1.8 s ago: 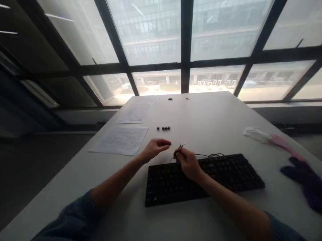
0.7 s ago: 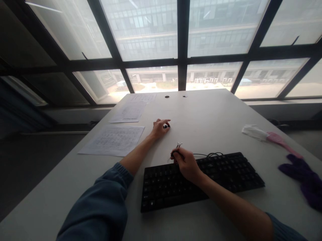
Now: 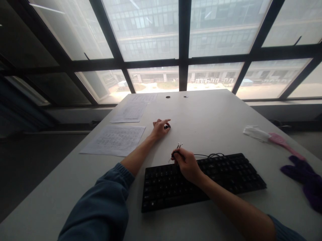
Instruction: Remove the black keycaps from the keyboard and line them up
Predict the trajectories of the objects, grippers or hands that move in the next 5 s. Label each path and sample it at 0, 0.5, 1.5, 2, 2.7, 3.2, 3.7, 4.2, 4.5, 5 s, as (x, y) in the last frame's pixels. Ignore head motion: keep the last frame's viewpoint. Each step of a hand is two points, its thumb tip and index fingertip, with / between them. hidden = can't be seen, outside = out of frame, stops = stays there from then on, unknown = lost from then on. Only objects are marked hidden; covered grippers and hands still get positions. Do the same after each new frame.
wire keycap puller: (176, 151) (176, 151) (182, 149) (175, 158) (188, 149) (185, 152) (187, 149) stops
black keycap: hidden hidden hidden hidden (182, 159) (180, 157) (176, 151) (174, 126) stops
left hand: (169, 128)/(171, 120) (164, 128)/(163, 119) (169, 150)/(176, 149) (174, 162)/(178, 163) (180, 163)/(182, 162) (180, 160)/(184, 161) (177, 152)/(176, 149) (174, 128)/(177, 121) stops
right hand: (175, 154)/(173, 158) (175, 154)/(173, 158) (182, 148)/(180, 153) (176, 160)/(174, 164) (185, 152)/(182, 157) (183, 153)/(181, 158) (186, 150)/(184, 153) stops

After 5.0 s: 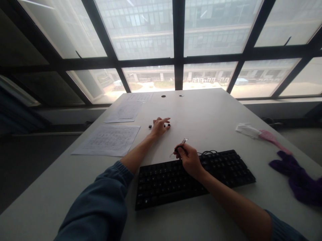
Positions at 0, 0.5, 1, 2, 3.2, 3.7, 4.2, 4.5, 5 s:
black keycap: hidden hidden hidden (178, 155) (166, 145) (166, 146) (169, 130) (173, 122) (172, 124)
left hand: (169, 127)/(170, 119) (172, 137)/(177, 134) (166, 155)/(175, 153) (179, 161)/(180, 155) (167, 147)/(167, 146) (164, 148)/(167, 141) (170, 133)/(171, 131) (173, 125)/(174, 123) (171, 126)/(174, 120)
right hand: (178, 148)/(176, 151) (183, 145)/(181, 149) (175, 152)/(174, 158) (181, 149)/(179, 153) (185, 142)/(184, 149) stops

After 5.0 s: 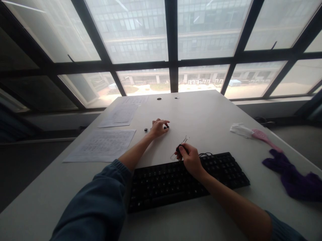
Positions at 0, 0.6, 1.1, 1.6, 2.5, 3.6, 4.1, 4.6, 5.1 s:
wire keycap puller: (180, 147) (180, 146) (183, 147) (171, 155) (180, 151) stops
black keycap: hidden hidden hidden hidden (174, 164) (171, 124) (171, 126) stops
left hand: (167, 128)/(170, 123) (168, 129)/(170, 123) (166, 151)/(171, 149) (160, 163)/(168, 159) (174, 166)/(177, 159) (172, 126)/(173, 124) (172, 127)/(173, 124) (170, 129)/(171, 124) (169, 129)/(169, 123)
right hand: (179, 146)/(178, 151) (179, 146)/(177, 152) (182, 146)/(180, 151) (172, 156)/(172, 163) (178, 152)/(176, 157) (181, 147)/(178, 153) stops

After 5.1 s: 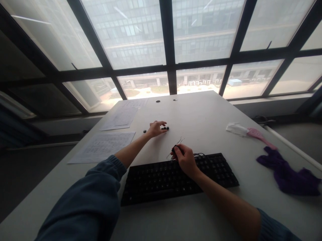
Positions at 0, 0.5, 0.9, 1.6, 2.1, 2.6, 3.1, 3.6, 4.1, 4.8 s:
wire keycap puller: (175, 148) (175, 148) (176, 148) (174, 151) (172, 155) (178, 149) (173, 155) (175, 152) stops
black keycap: hidden hidden hidden hidden hidden (172, 162) (168, 161) (170, 157) (171, 124) (171, 126)
left hand: (167, 130)/(167, 124) (164, 130)/(165, 124) (165, 130)/(165, 122) (161, 162)/(166, 163) (172, 166)/(174, 164) (173, 166)/(175, 158) (171, 163)/(173, 159) (170, 158)/(171, 156) (171, 126)/(173, 124) (171, 129)/(174, 121)
right hand: (175, 147)/(173, 152) (175, 147)/(173, 152) (175, 147)/(174, 152) (173, 151)/(173, 157) (171, 156)/(171, 161) (176, 151)/(175, 156) (172, 158)/(171, 161) (175, 153)/(173, 157) stops

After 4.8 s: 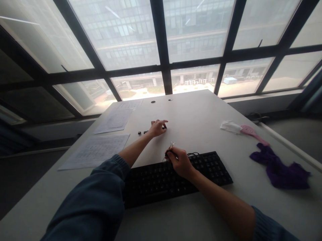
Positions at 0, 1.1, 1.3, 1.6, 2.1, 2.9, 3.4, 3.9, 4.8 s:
wire keycap puller: (169, 151) (169, 150) (176, 147) (175, 147) (169, 154) (178, 148) (176, 151) (177, 151) (186, 143)
black keycap: hidden hidden hidden hidden hidden (170, 163) (169, 163) (168, 160) (163, 142)
left hand: (165, 129)/(169, 122) (163, 126)/(164, 119) (151, 122)/(153, 120) (155, 164)/(161, 162) (159, 172)/(165, 169) (173, 160)/(176, 158) (173, 160)/(175, 159) (171, 154)/(173, 158) (166, 142)/(166, 137)
right hand: (168, 152)/(166, 157) (168, 152)/(167, 156) (173, 147)/(171, 151) (173, 147)/(173, 153) (169, 156)/(169, 161) (177, 149)/(175, 155) (175, 153)/(173, 157) (176, 153)/(174, 157) (186, 142)/(183, 147)

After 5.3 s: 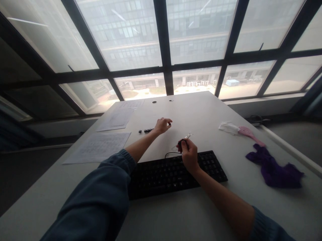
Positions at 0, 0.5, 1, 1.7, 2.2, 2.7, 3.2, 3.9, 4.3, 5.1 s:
wire keycap puller: (183, 141) (182, 140) (182, 140) (174, 147) (176, 150) (179, 147) (178, 148) (178, 147) (177, 146) (181, 143)
black keycap: hidden hidden hidden hidden hidden (175, 156) (173, 156) (172, 124) (173, 126) (173, 126)
left hand: (171, 126)/(173, 123) (170, 128)/(172, 121) (169, 127)/(170, 119) (167, 159)/(173, 155) (175, 161)/(177, 159) (174, 155)/(177, 155) (174, 153)/(176, 157) (173, 125)/(175, 121) (173, 127)/(175, 122) (168, 123)/(169, 117)
right hand: (183, 141)/(179, 145) (182, 141)/(179, 145) (182, 141)/(178, 145) (174, 148)/(174, 153) (175, 151)/(175, 156) (177, 148)/(176, 152) (177, 150)/(175, 154) (177, 149)/(174, 153) (177, 148)/(175, 153) (179, 145)/(177, 149)

